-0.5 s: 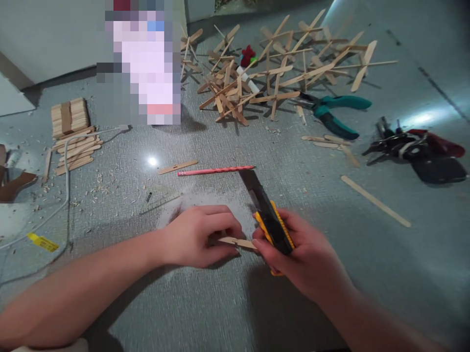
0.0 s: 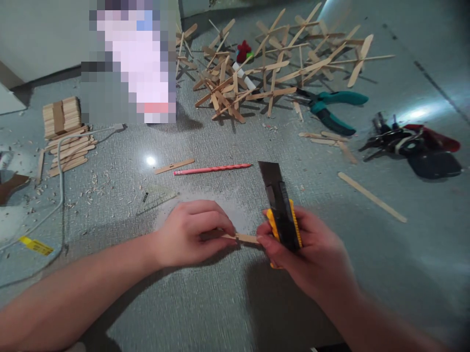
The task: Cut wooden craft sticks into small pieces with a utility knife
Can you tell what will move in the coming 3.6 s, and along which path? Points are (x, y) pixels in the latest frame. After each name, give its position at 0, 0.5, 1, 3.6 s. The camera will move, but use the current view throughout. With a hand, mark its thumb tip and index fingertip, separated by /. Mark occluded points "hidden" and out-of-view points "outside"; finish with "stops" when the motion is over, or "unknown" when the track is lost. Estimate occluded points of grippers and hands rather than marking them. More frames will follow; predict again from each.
yellow and black utility knife: (280, 212) (293, 205) (301, 203) (271, 261)
notched wooden craft stick: (239, 238) (228, 219) (227, 207) (222, 221)
left hand: (238, 241)/(232, 239) (226, 224)/(221, 227) (219, 209)/(223, 211) (214, 207)/(217, 216)
right hand: (260, 236)/(264, 222) (275, 225)/(278, 211) (287, 225)/(302, 200) (268, 265)/(253, 260)

